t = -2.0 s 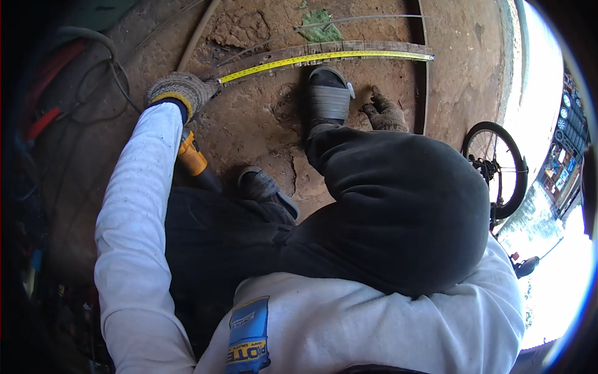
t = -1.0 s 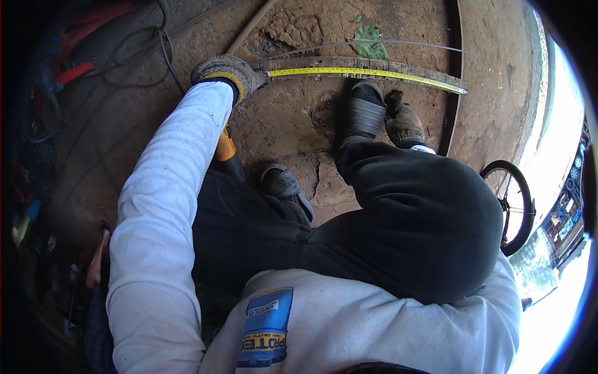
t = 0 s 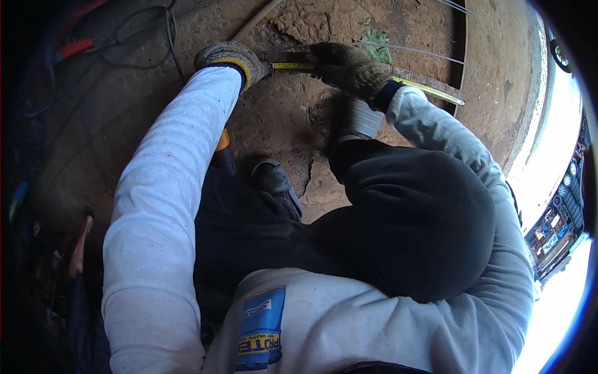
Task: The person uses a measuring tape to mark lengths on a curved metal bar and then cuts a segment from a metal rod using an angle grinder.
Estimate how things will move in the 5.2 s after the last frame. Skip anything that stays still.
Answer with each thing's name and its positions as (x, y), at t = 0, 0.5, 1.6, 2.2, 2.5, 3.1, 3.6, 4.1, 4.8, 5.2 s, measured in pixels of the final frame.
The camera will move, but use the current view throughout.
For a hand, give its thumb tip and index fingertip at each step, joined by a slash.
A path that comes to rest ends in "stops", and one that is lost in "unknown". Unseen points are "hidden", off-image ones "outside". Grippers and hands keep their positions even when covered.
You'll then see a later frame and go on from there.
right hand: (309, 64)/(309, 55) (294, 63)/(303, 61) (296, 64)/(298, 57) (341, 72)/(340, 66) (357, 81)/(358, 74) (355, 78)/(358, 58) (343, 82)/(339, 57) (295, 62)/(292, 56) (297, 60)/(299, 56) (294, 62)/(293, 54)

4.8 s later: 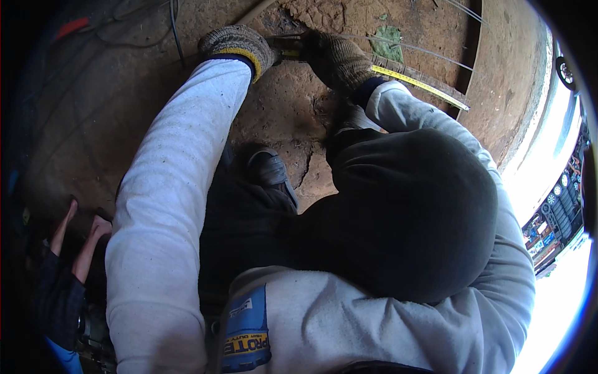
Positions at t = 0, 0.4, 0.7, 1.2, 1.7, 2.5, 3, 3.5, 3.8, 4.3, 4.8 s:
tape measure with yellow blade: (277, 55) (276, 55) (273, 56) (272, 54) (265, 53) (271, 124) hidden hidden hidden hidden hidden
curved metal bar: (375, 60) (375, 60) (375, 60) (375, 60) (375, 60) (375, 60) (375, 60) (355, 66) (353, 66) (358, 67) (340, 62)
left hand: (276, 53)/(247, 42) (275, 52)/(247, 42) (273, 52)/(247, 43) (285, 54)/(252, 43) (268, 55)/(242, 47) (291, 127)/(284, 123) (287, 124)/(278, 103) (256, 41)/(248, 21) (267, 62)/(262, 46) (267, 61)/(266, 47) (261, 56)/(255, 41)
right hand: (305, 49)/(307, 45) (302, 51)/(301, 42) (350, 56)/(353, 40) (384, 113)/(396, 100) (410, 102)/(432, 88) (403, 118)/(409, 96) (401, 86)/(421, 60) (400, 88)/(410, 62) (396, 90)/(406, 68) (395, 81)/(397, 74) (390, 78)/(398, 50)

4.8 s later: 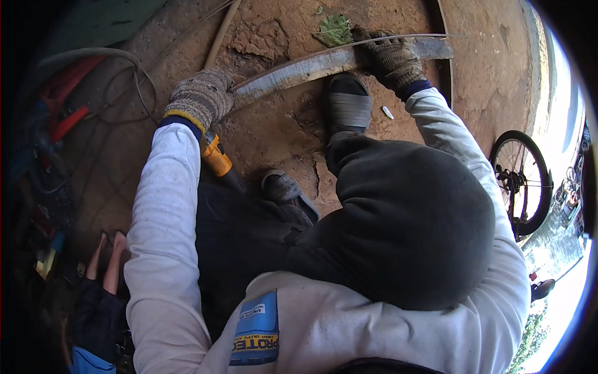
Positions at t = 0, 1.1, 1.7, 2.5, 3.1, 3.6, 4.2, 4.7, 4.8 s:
tape measure with yellow blade: hidden (312, 121) (272, 110) (256, 103) (236, 105) (250, 100) stops
curved metal bar: (315, 67) (332, 56) stops
left hand: (230, 97)/(223, 84) (308, 119)/(315, 102) (279, 120)/(276, 99) (258, 105)/(244, 97) (242, 103)/(231, 97) (254, 100)/(242, 90) (254, 98)/(239, 92) stops
right hand: (365, 64)/(360, 33) (337, 107)/(333, 89) (426, 63)/(422, 59) (421, 49)/(415, 53) (415, 50)/(415, 60) (424, 50)/(419, 60) (423, 89)/(426, 90) (398, 134)/(418, 121) (398, 127)/(411, 112)

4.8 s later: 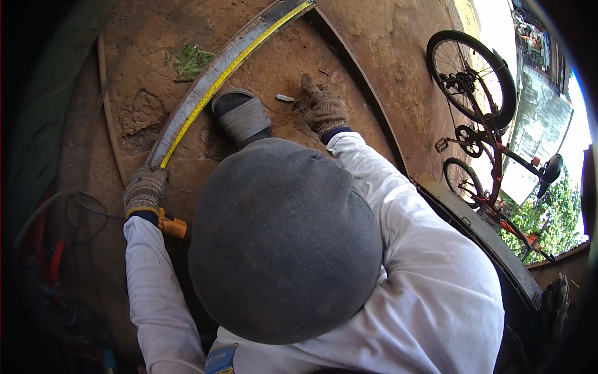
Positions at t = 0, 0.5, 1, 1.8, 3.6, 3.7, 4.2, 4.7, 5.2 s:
right hand: (303, 104)/(308, 81) (276, 89)/(279, 69) (202, 94)/(179, 82) (170, 153)/(156, 140) (175, 138)/(163, 122) (181, 140)/(162, 127) (174, 142)/(162, 125) stops

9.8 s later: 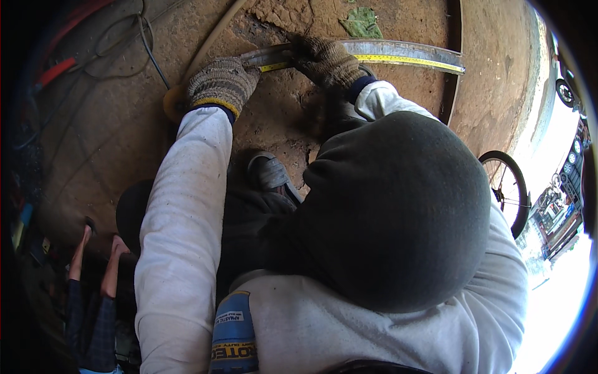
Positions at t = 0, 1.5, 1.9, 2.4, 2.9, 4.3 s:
right hand: (289, 59)/(289, 40) (287, 66)/(284, 46) (282, 66)/(278, 52) (296, 58)/(289, 45) (281, 62)/(277, 51) (290, 60)/(279, 43)

